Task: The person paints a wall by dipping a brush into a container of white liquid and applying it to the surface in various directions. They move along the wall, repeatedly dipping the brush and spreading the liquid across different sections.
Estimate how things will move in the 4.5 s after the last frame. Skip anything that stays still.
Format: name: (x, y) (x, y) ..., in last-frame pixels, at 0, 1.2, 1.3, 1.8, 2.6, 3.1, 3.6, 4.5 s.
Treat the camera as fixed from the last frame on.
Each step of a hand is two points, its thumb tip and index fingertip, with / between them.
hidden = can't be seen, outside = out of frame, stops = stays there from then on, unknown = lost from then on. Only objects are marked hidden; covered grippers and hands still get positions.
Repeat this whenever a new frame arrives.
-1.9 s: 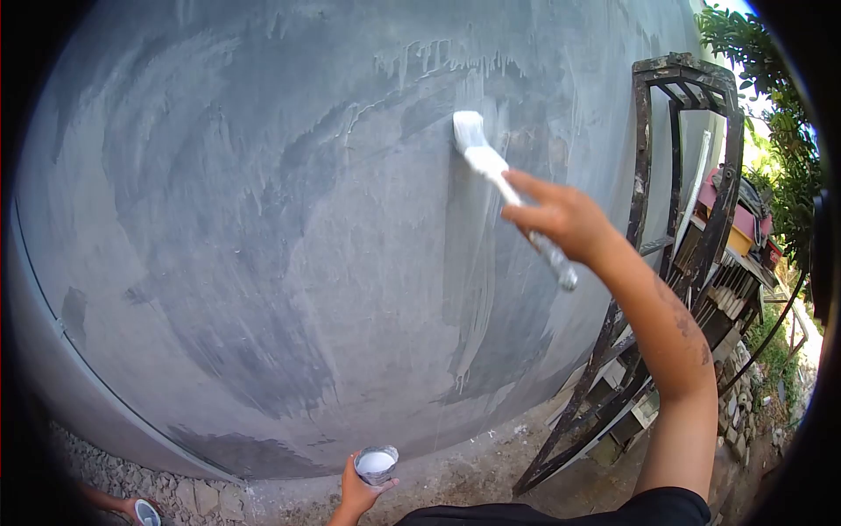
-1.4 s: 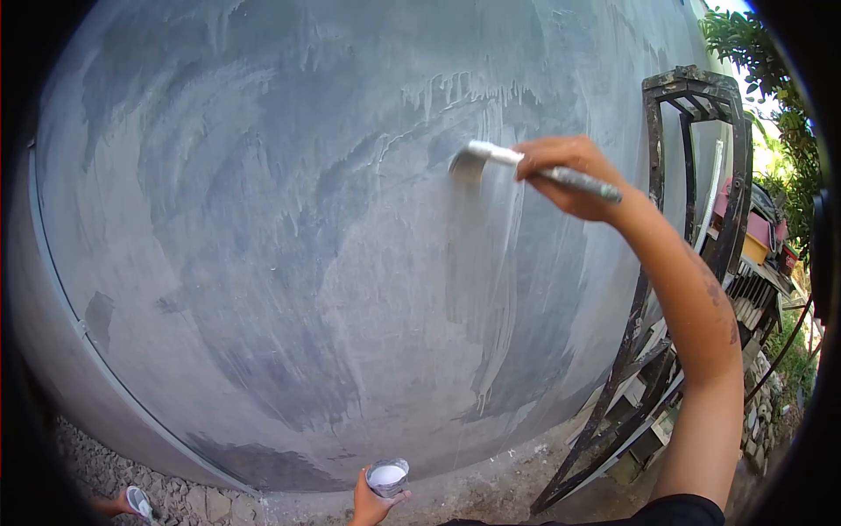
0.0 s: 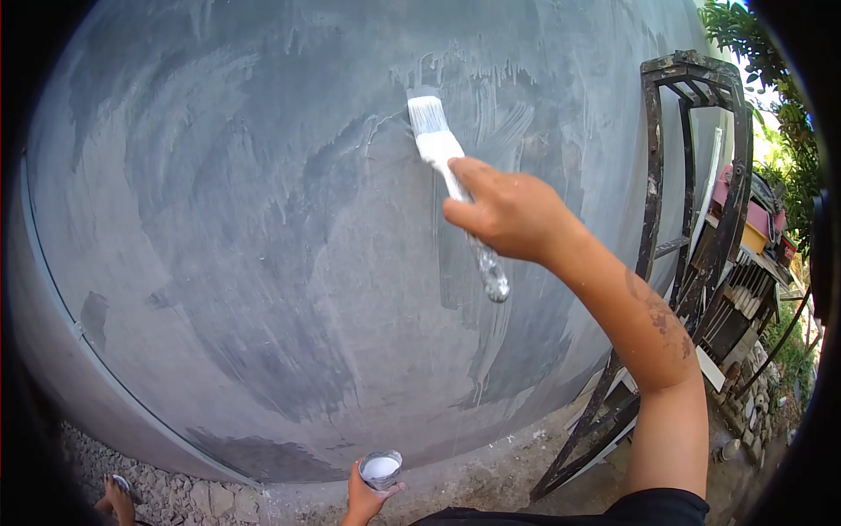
white paintbrush: (451, 174) (460, 293) (454, 258) (429, 395) (499, 359) (546, 193) (492, 376) (425, 296)
small plastic paint cup: (380, 471) (385, 475) (388, 473) (379, 480) (392, 480) (401, 479) (417, 483) (408, 493)
left hand: (405, 487)/(369, 461) (411, 491)/(375, 465) (412, 490)/(375, 463) (401, 494)/(371, 469) (418, 496)/(383, 470) (425, 495)/(388, 469) (442, 496)/(409, 471) (435, 505)/(403, 484)
right hand: (467, 211)/(476, 210) (471, 323)/(469, 318) (465, 302)/(466, 296) (440, 416)/(439, 410) (509, 384)/(506, 381) (558, 220)/(552, 218) (504, 395)/(500, 393) (421, 317)/(423, 302)

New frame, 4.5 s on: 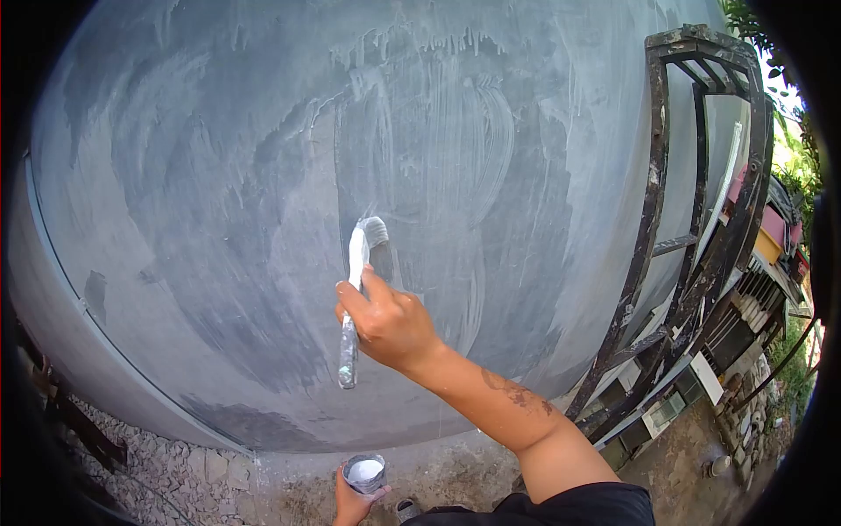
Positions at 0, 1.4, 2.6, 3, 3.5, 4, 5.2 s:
white paintbrush: (355, 283) outside (485, 387) (530, 326) (466, 389) (469, 394) (488, 370)
small plastic paint cup: (364, 473) (583, 504) (419, 486) (403, 492) (371, 475) (327, 434) (338, 444)
left hand: (388, 489)/(360, 464) outside/(591, 505) (442, 503)/(414, 471) (433, 506)/(396, 481) (396, 492)/(365, 462) (344, 456)/(324, 423) (362, 467)/(336, 434)
right hand: (350, 303)/(351, 289) outside (491, 390)/(488, 386) (546, 349)/(541, 338) (474, 393)/(471, 388) (478, 408)/(475, 400) (497, 377)/(494, 371)

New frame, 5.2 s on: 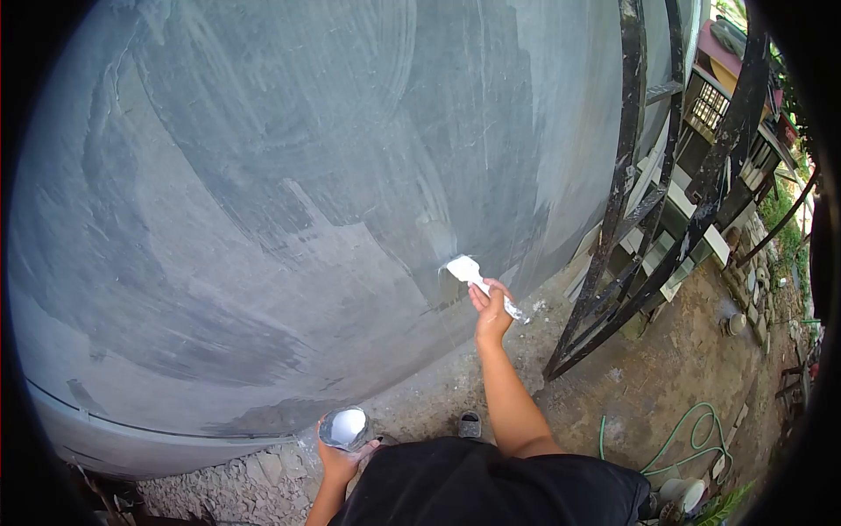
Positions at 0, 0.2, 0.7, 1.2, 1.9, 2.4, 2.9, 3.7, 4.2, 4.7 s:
white paintbrush: (480, 283) (488, 216) (463, 326) (415, 265) (395, 284) (399, 327) (299, 253) (442, 361) (442, 349) (468, 416)
small plastic paint cup: (346, 430) (349, 424) (347, 432) (341, 433) (321, 427) (285, 424) (265, 425) (269, 430) (276, 429) (320, 404)
left hand: (379, 446)/(339, 418) (381, 441)/(341, 410) (381, 447)/(340, 419) (374, 448)/(333, 420) (351, 449)/(319, 414) (302, 451)/(283, 411) (282, 452)/(265, 415) (287, 456)/(271, 419) (295, 452)/(281, 422) (346, 428)/(326, 396)
right hand: (494, 288)/(487, 281) (516, 226)/(502, 213) (478, 334)/(473, 327) (450, 306)/(440, 299) (419, 302)/(413, 292) (420, 347)/(419, 336) (315, 258)/(318, 240) (448, 358)/(446, 355) (463, 367)/(458, 356) (475, 415)/(467, 409)

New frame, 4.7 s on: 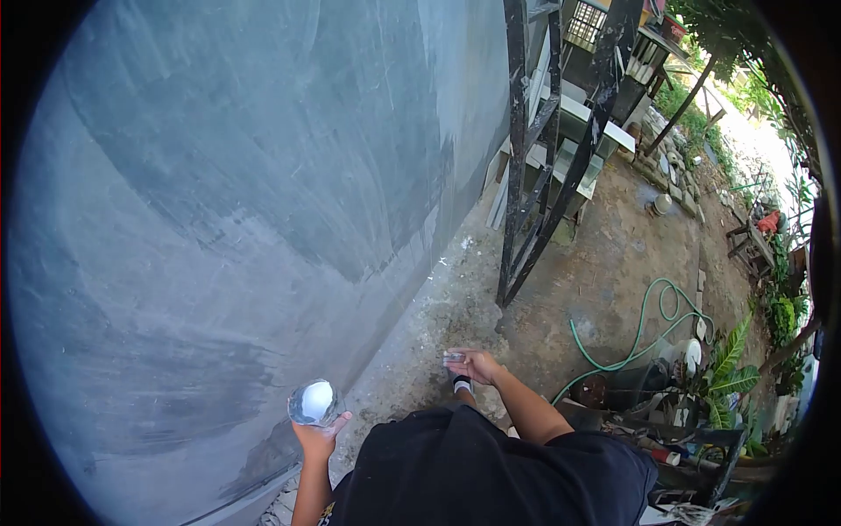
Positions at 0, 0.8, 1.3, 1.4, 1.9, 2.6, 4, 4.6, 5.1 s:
white paintbrush: (453, 358) (481, 233) (433, 281) (436, 273) (478, 193) (479, 171) (449, 240) (469, 206) (455, 259)
small plastic paint cup: (314, 404) (387, 327) (402, 321) (399, 327) (396, 347) (406, 336) (418, 337) stops
left hand: (351, 416)/(315, 394) (411, 334)/(376, 315) (420, 327)/(396, 314) (417, 329)/(396, 321) (415, 348)/(390, 342) (426, 339)/(400, 330) (436, 340)/(411, 330) stops
right hand: (460, 353)/(449, 352) (484, 246)/(486, 237) (453, 285)/(446, 276) (455, 281)/(448, 272) (483, 211)/(485, 201) (492, 182)/(487, 172) (460, 255)/(457, 247) (479, 226)/(476, 215) (467, 265)/(461, 258)

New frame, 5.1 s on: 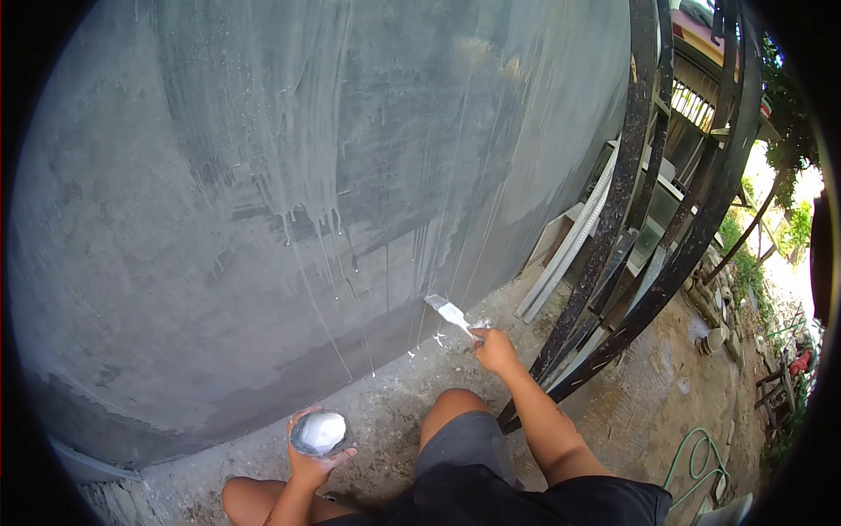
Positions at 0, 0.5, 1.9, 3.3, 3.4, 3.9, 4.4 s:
white paintbrush: (461, 322) (466, 278) (474, 231) (398, 299) (419, 243) (386, 374) (357, 255)
small plastic paint cup: (321, 434) (313, 430) (307, 425) (317, 425) (316, 424) (306, 418) (286, 401)
left hand: (358, 454)/(310, 414) (352, 449)/(304, 409) (344, 444)/(296, 405) (351, 445)/(305, 404) (351, 445)/(304, 404) (339, 438)/(291, 399) (319, 416)/(275, 387)
right hand: (479, 340)/(473, 326) (480, 314)/(478, 297) (486, 294)/(483, 270) (422, 344)/(418, 320) (439, 321)/(437, 289) (404, 394)/(398, 380) (392, 337)/(381, 300)

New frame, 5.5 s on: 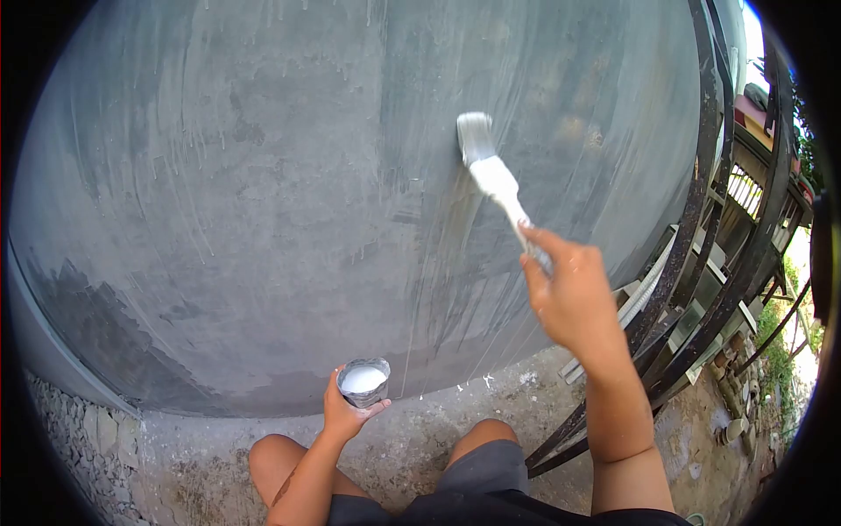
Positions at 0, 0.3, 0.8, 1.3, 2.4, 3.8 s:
white paintbrush: (507, 200) (459, 373) (592, 48) (468, 338) (479, 270) (445, 360)
small plastic paint cup: (363, 383) (375, 384) (388, 392) (349, 367) (318, 367) (319, 367)
left hand: (388, 403)/(350, 369) (397, 406)/(361, 370) (410, 413)/(375, 375) (380, 385)/(338, 354) (353, 383)/(310, 357) (351, 379)/(315, 357)
right hand: (530, 268)/(528, 238) (484, 389)/(476, 371) (635, 110)/(621, 83) (495, 369)/(483, 350) (497, 323)/(495, 298) (450, 398)/(450, 379)

